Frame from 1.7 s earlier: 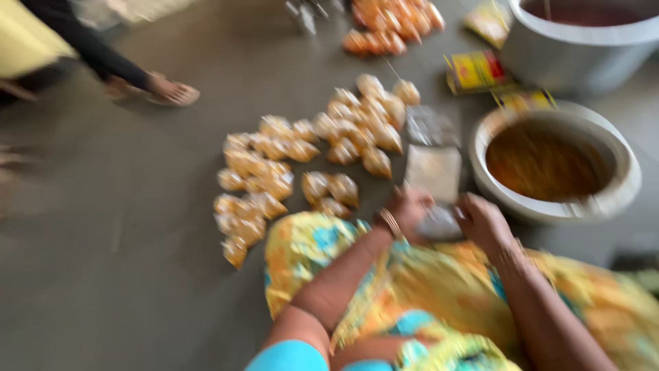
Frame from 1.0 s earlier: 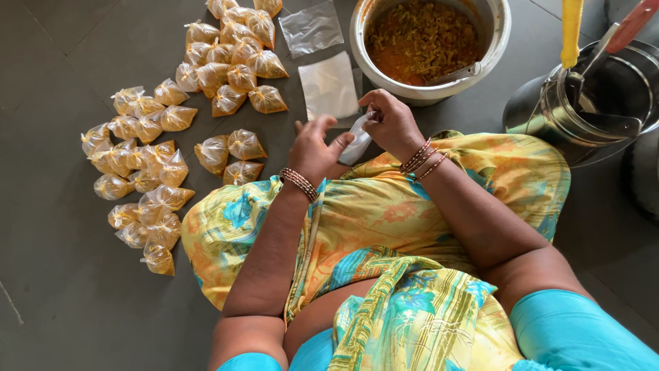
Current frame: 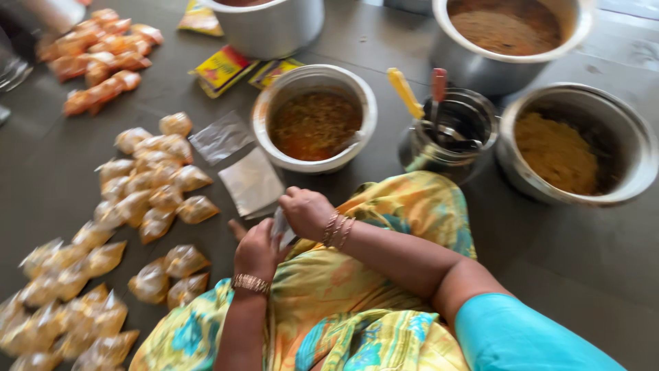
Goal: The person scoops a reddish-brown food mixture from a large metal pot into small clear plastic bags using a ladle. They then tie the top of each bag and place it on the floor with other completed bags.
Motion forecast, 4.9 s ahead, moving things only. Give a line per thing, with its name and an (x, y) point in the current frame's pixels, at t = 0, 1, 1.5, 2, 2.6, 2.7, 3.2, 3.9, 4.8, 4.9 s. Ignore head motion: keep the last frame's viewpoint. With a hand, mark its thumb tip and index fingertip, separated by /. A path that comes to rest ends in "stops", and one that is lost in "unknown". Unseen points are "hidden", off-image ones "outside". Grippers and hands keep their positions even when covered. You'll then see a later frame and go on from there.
small clear plastic bag: (282, 227) (268, 231) (255, 240) (270, 251) (271, 232) (270, 232) (264, 227) (278, 244) stops
small steel ladle: (346, 143) (346, 143) (346, 143) (346, 143) (346, 143) (346, 143) (346, 143) (346, 143) (327, 142) (327, 150)
left hand: (278, 232)/(272, 223) (263, 248)/(263, 244) (226, 234)/(227, 230) (233, 237)/(231, 229) (258, 238)/(258, 236) (257, 240)/(261, 236) (261, 243)/(249, 219) (263, 253)/(258, 225) stops
right hand: (285, 214)/(288, 209) (286, 211)/(283, 207) (278, 240)/(267, 230) (300, 230)/(279, 230) (286, 223)/(285, 217) (287, 227)/(284, 223) (275, 227)/(265, 211) (307, 231)/(291, 220) (342, 144)/(338, 145) (340, 149)/(337, 150)

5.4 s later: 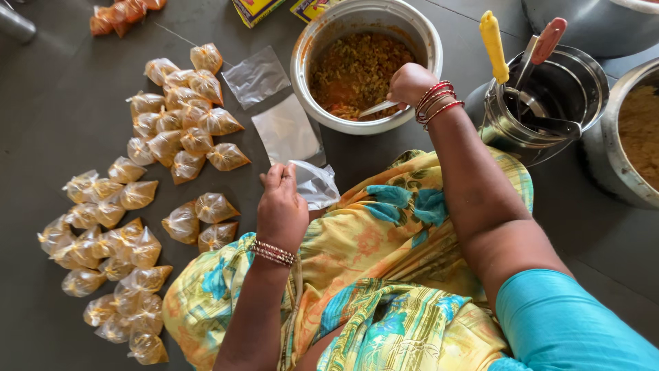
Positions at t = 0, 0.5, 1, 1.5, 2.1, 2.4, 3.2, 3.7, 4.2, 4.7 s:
small clear plastic bag: (315, 185) (305, 122) (336, 70) (352, 61) (317, 80) (319, 81) (335, 78) (332, 82) (325, 152) (326, 153)
small steel ladle: (383, 105) (365, 88) (398, 41) (386, 74) (383, 88) (364, 111) (380, 61) (408, 58) (377, 114) (378, 108)
left hand: (295, 192)/(290, 163) (286, 118)/(287, 94) (318, 65)/(317, 52) (343, 64)/(347, 33) (305, 80)/(307, 50) (304, 82)/(304, 50) (325, 72)/(321, 42) (318, 87)/(320, 48) (311, 158)/(316, 120) (312, 158)/(312, 124)
right hand: (392, 97)/(395, 102) (385, 85)/(385, 90) (424, 53)/(420, 58) (410, 80)/(409, 81) (397, 88)/(396, 91) (381, 107)/(383, 110) (411, 73)/(412, 70) (434, 68)/(436, 68) (392, 116)/(392, 115) (398, 104)/(395, 102)

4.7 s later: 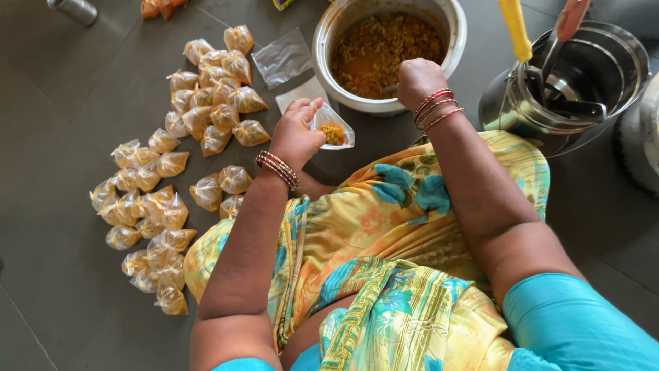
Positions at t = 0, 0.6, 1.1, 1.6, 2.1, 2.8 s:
small clear plastic bag: (332, 129) (333, 106) (330, 88) (327, 123) (326, 134) (327, 136)
small steel ladle: (391, 89) (389, 55) (369, 65) (395, 56) (415, 49) (415, 49)
left hand: (317, 134)/(320, 100) (324, 105)/(318, 79) (322, 89)/(313, 61) (326, 121)/(315, 91) (320, 139)/(312, 109) (318, 142)/(313, 119)
right hand: (411, 84)/(408, 82) (425, 55)/(421, 50) (407, 58)/(399, 59) (395, 88)/(408, 76) (337, 127)/(339, 127) (335, 132)/(333, 115)

